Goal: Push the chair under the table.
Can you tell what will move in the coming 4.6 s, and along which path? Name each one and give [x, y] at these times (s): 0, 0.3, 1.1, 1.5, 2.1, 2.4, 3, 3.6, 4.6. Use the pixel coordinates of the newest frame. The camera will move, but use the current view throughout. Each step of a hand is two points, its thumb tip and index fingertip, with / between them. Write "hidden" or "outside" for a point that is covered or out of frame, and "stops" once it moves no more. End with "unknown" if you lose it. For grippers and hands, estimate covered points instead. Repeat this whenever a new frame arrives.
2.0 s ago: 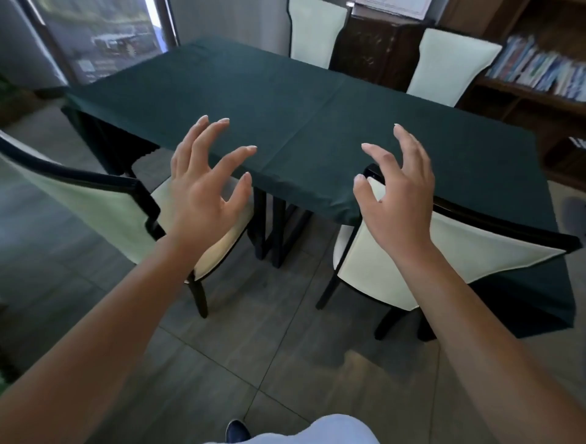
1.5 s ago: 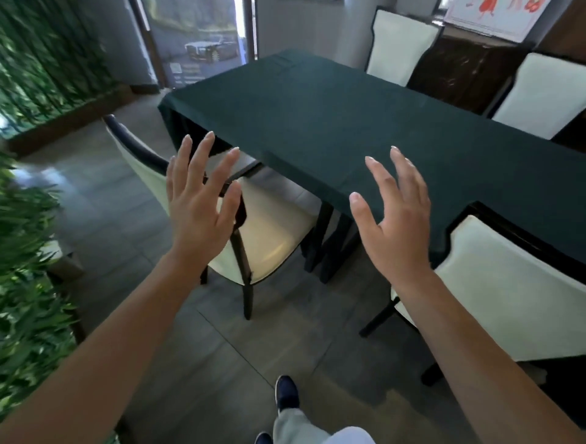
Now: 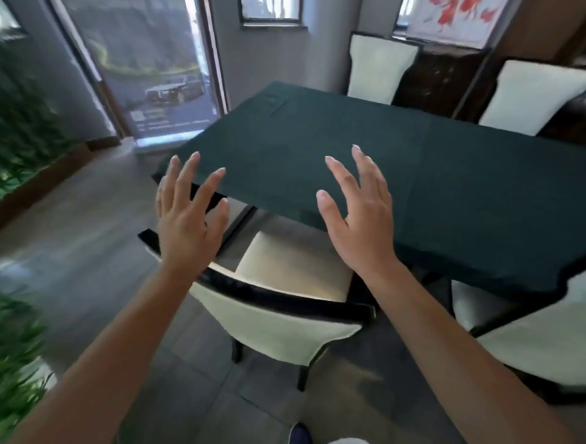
cream chair with black frame: [275, 316] [275, 316] [267, 311] [265, 310] [274, 298] [270, 293] [279, 278] [269, 269] [276, 247]
left hand: [220, 197]/[217, 171] [235, 193]/[237, 172] [204, 270]/[212, 257] [212, 267]/[219, 257] [221, 258]/[228, 242] [216, 247]/[222, 237] [227, 228]/[235, 221] [226, 208]/[233, 210] [233, 183]/[242, 178]
right hand: [325, 191]/[332, 159] [337, 201]/[350, 171] [313, 294]/[314, 283] [319, 293]/[317, 286] [321, 285]/[321, 277] [310, 279]/[311, 270] [317, 256]/[325, 242] [304, 242]/[308, 235] [308, 203]/[311, 198]

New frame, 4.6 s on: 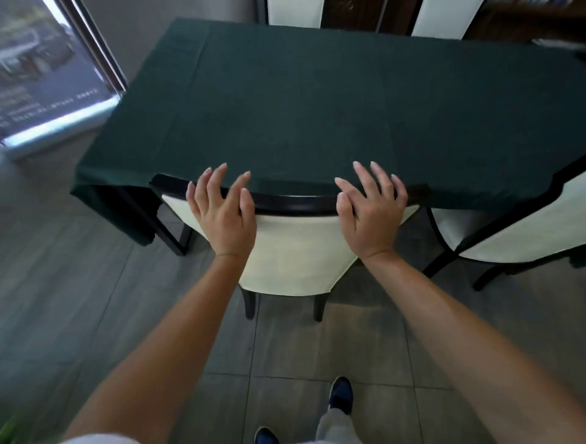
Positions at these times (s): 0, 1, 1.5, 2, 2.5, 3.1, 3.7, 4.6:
cream chair with black frame: [291, 240] [315, 231] [303, 202] [306, 176] [306, 176] [297, 183] stops
left hand: [236, 187]/[241, 174] [280, 182]/[286, 167] [270, 157]/[275, 143] [277, 131]/[280, 119] [271, 128]/[272, 122] [238, 124]/[234, 105] outside outside
right hand: [350, 187]/[343, 177] [376, 178]/[377, 160] [358, 157]/[359, 142] [360, 130]/[362, 113] [352, 131]/[352, 117] [321, 104]/[316, 95] [108, 69]/[103, 27] outside

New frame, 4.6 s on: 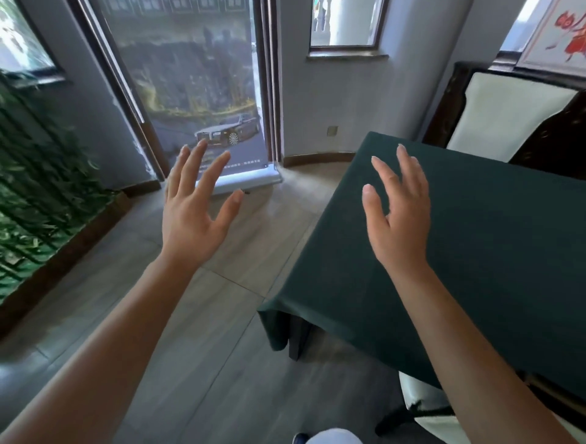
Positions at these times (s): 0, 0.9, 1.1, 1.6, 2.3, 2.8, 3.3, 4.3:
left hand: [237, 191]/[225, 156] [212, 122]/[216, 104] [236, 111]/[240, 93] [275, 89]/[279, 77] [337, 61]/[343, 51] [360, 46]/[365, 37] [386, 35]/[392, 27] [445, 30]/[455, 25]
right hand: [370, 185]/[376, 159] [269, 129]/[283, 113] [288, 117]/[303, 106] [315, 91]/[329, 85] [363, 64]/[377, 60] [384, 47]/[395, 44] [405, 39]/[419, 37] [459, 36]/[473, 34]

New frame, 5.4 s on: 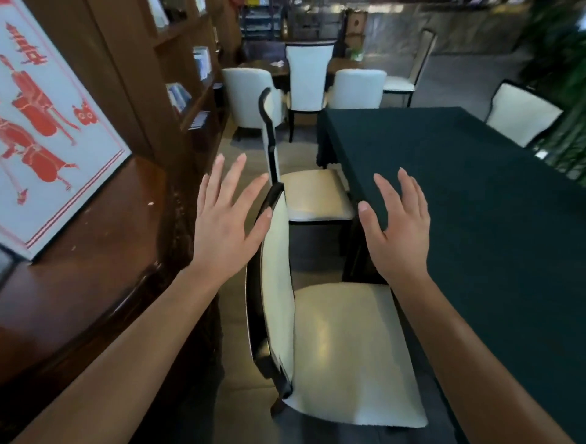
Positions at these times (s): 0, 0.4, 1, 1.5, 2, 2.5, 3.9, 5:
cream chair with black frame: [307, 334] [307, 334] [307, 334] [307, 334] [307, 334] [307, 334] [308, 302] [320, 307]
left hand: [267, 204]/[262, 174] [279, 176]/[286, 147] [343, 175]/[357, 151] [334, 206]/[356, 198] [314, 218]/[338, 214] [289, 222]/[314, 221] [288, 215]/[304, 215] [302, 216]/[319, 221]
right hand: [368, 202]/[380, 176] [373, 193]/[398, 173] [438, 218]/[471, 205] [425, 265]/[468, 268] [348, 259]/[389, 265] [277, 277]/[306, 281] [288, 281]/[308, 280] [316, 296]/[323, 297]

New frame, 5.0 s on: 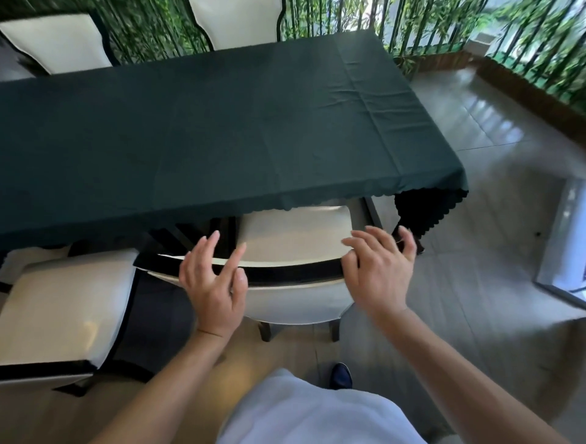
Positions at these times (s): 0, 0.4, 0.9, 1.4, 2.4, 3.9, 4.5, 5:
cream chair with black frame: [293, 279] [297, 276] [300, 273] [295, 262] [313, 250] [314, 224] [315, 206] [296, 193]
left hand: [232, 261]/[237, 242] [246, 254]/[248, 235] [253, 250]/[259, 230] [246, 225]/[253, 213] [271, 214]/[276, 199] [283, 179]/[282, 169] [285, 154]/[275, 143] [254, 139]/[254, 129]
right hand: [358, 245]/[350, 241] [368, 231]/[362, 236] [344, 243]/[347, 228] [339, 218]/[344, 218] [356, 201]/[357, 190] [354, 160]/[351, 157] [356, 137]/[348, 132] [326, 131]/[323, 122]

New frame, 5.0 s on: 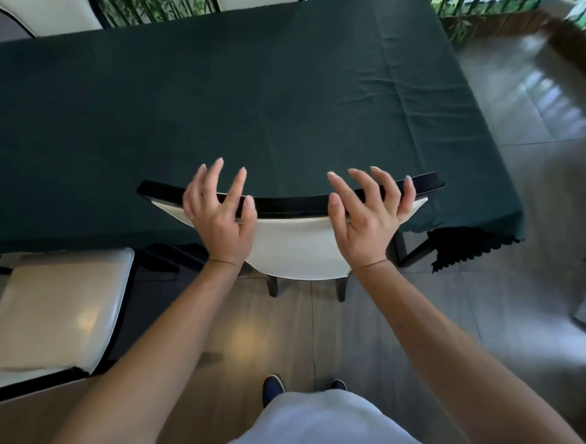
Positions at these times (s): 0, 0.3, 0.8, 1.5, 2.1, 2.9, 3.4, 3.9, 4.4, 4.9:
cream chair with black frame: [298, 238] [332, 237] [316, 238] [302, 245] stops
left hand: [239, 188]/[240, 171] [290, 196]/[288, 179] [267, 193]/[268, 176] [253, 208]/[250, 187] outside outside outside outside outside outside
right hand: [340, 187]/[338, 172] [390, 179]/[385, 168] [367, 184]/[365, 171] [342, 201]/[359, 164] [4, 259]/outside outside outside outside outside outside

